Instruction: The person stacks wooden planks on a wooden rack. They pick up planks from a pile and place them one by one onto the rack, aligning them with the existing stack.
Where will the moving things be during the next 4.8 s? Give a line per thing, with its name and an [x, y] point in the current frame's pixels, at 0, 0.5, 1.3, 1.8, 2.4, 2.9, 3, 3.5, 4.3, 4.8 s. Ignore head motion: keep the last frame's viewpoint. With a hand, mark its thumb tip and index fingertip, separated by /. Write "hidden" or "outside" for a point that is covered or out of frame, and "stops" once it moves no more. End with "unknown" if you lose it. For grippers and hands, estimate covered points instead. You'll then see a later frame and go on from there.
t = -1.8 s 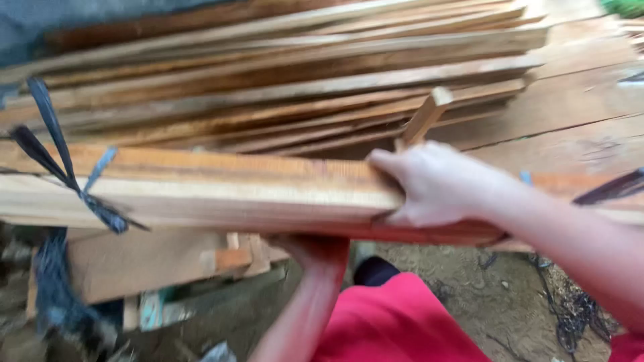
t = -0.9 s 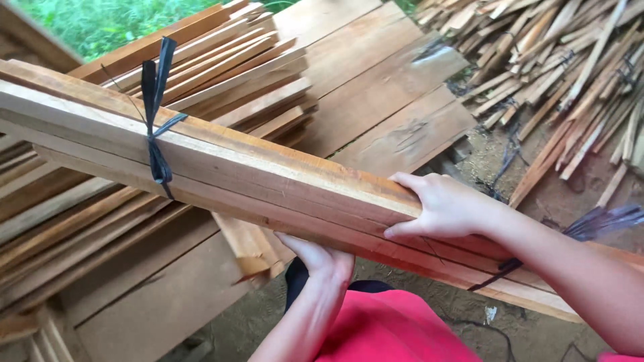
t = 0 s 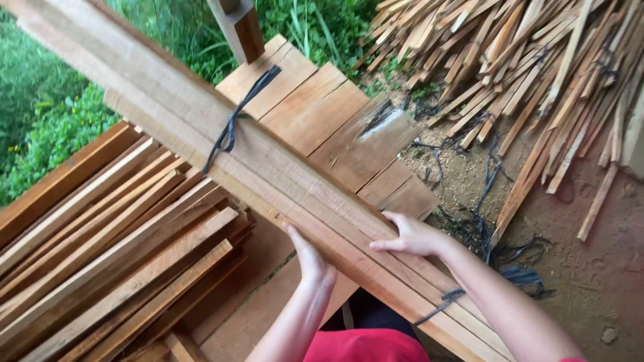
tied bundle of wooden planks: [320, 209] [349, 157] [364, 89] [361, 69] [370, 64] [368, 73] [367, 71] [371, 70] [375, 123] outside
left hand: [283, 227]/[311, 224] [313, 184]/[333, 208] [311, 128]/[318, 162] [328, 127]/[312, 135] [317, 112]/[293, 117] [314, 131]/[297, 125] [313, 126]/[299, 119] [310, 120]/[297, 119] [319, 168]/[302, 150] [253, 272]/[236, 253]
right hand: [370, 249]/[379, 221] [383, 214]/[393, 192] [369, 149]/[376, 153] [370, 145]/[382, 125] [373, 165]/[392, 147] [379, 167]/[398, 150] [381, 157]/[399, 143] [406, 227]/[423, 177] [401, 218]/[417, 186] [352, 296]/[360, 259]

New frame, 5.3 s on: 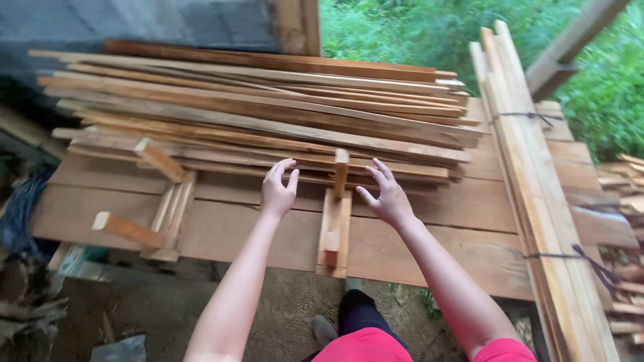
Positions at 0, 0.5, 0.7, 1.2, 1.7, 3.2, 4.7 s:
shorter tan wooden plank: [277, 104] [277, 104] [277, 104] [277, 104] [277, 104] [277, 104] [227, 182]
left hand: [297, 171]/[296, 163] [237, 195]/[235, 188] [222, 197]/[220, 189] [169, 213]/[167, 206] [170, 229]/[173, 223] [201, 170]/[181, 153] [207, 204]/[204, 191]
right hand: [359, 190]/[367, 168] [337, 175]/[341, 161] [332, 171]/[337, 157] [323, 164]/[327, 151] [311, 157]/[320, 146] [254, 154]/[255, 132] [278, 179]/[276, 161]

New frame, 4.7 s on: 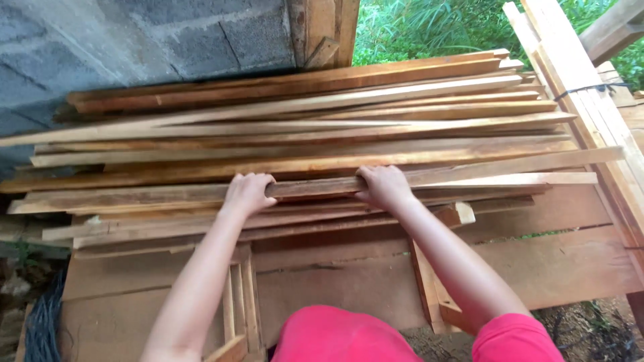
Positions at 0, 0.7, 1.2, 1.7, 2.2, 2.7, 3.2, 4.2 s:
shorter tan wooden plank: [317, 188] [315, 260] [322, 256] [324, 258] [322, 264] [319, 287] [322, 322] [321, 336]
left hand: [273, 202]/[271, 185] [285, 267]/[280, 253] [292, 264]/[292, 262] [295, 268]/[295, 262] [300, 269]/[293, 257] [301, 290]/[294, 274] [302, 320]/[295, 303] [302, 340]/[295, 325]
right hand: [360, 196]/[362, 177] [366, 257]/[369, 238] [359, 257]/[363, 247] [358, 261]/[360, 252] [350, 263]/[355, 251] [350, 285]/[357, 270] [353, 316]/[360, 298] [357, 331]/[362, 315]

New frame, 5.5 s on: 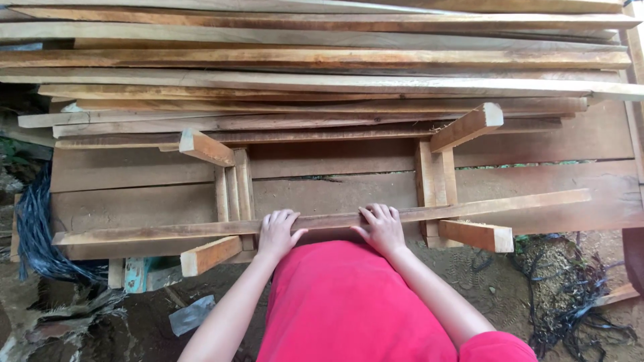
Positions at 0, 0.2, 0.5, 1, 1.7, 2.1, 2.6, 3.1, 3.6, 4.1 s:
long orange wooden plank: [317, 59] [317, 59] [317, 59] [317, 59] [317, 59] [317, 59] [317, 59] [317, 59] [329, 60] [330, 58]
left hand: [303, 231]/[299, 215] [304, 230]/[298, 215] [303, 231]/[297, 222] [305, 231]/[298, 222] [309, 234]/[302, 220] [315, 224]/[295, 225] [314, 220]/[291, 222] [305, 107]/[294, 91] [280, 69]/[268, 51] [261, 69]/[257, 47]
right hand: [355, 228]/[360, 210] [353, 224]/[360, 212] [354, 227]/[362, 216] [358, 226]/[372, 215] [357, 230]/[364, 213] [352, 223]/[371, 220] [350, 215]/[371, 217] [376, 104]/[384, 87] [375, 75]/[391, 49] [386, 66]/[397, 45]

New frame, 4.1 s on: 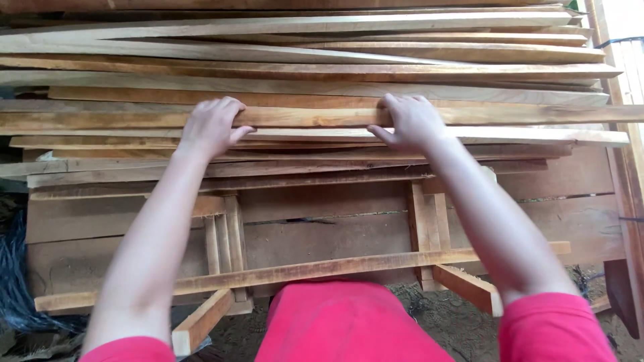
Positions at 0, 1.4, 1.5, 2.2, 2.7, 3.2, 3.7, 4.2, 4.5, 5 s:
long orange wooden plank: [317, 117] [315, 215] [319, 215] [327, 243] [327, 254] [330, 254] [332, 245] [328, 257] [326, 258] [323, 261]
left hand: [247, 130]/[241, 109] [299, 226]/[298, 211] [298, 226]/[297, 211] [309, 273]/[293, 239] [306, 272]/[293, 250] [306, 274]/[295, 241] [306, 274]/[290, 245] [307, 273]/[292, 252] stops
right hand: [374, 130]/[383, 107] [351, 223]/[355, 206] [348, 223]/[352, 205] [339, 251]/[350, 237] [339, 265]/[351, 250] [341, 259]/[353, 246] [344, 250]/[354, 237] [337, 262]/[353, 255] stops

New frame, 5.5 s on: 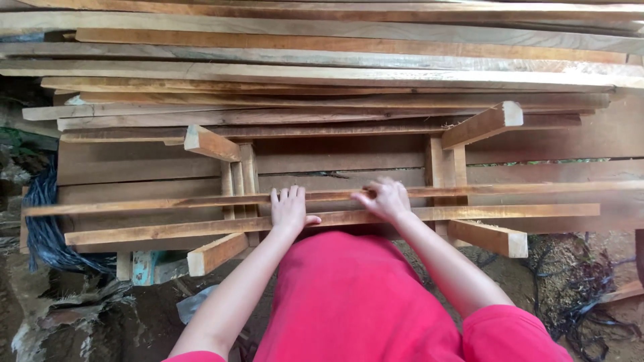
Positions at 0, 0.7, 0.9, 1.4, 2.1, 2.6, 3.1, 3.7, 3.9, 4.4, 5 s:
brown wooden plank with tapered end: [332, 11] [332, 11] [332, 11] [332, 11] [332, 11] [332, 11] [337, 2] [339, 12] [338, 37] [343, 125] [336, 156]
left hand: [317, 221]/[302, 192] [318, 234]/[304, 200] [308, 228]/[304, 197] [309, 230]/[304, 199] [318, 226]/[304, 201] [318, 136]/[313, 131] [299, 26]/outside [279, 25]/[276, 2] [276, 41]/[273, 21] [290, 135]/[285, 127] [294, 169]/[295, 153]
right hand: [355, 195]/[365, 188] [348, 230]/[355, 196] [349, 228]/[358, 197] [350, 226]/[356, 197] [344, 212]/[356, 195] [375, 105]/[380, 96] [374, 23]/outside [390, 24]/[396, 0] [394, 50]/[399, 35] [410, 124]/[418, 112] [380, 162]/[380, 144]

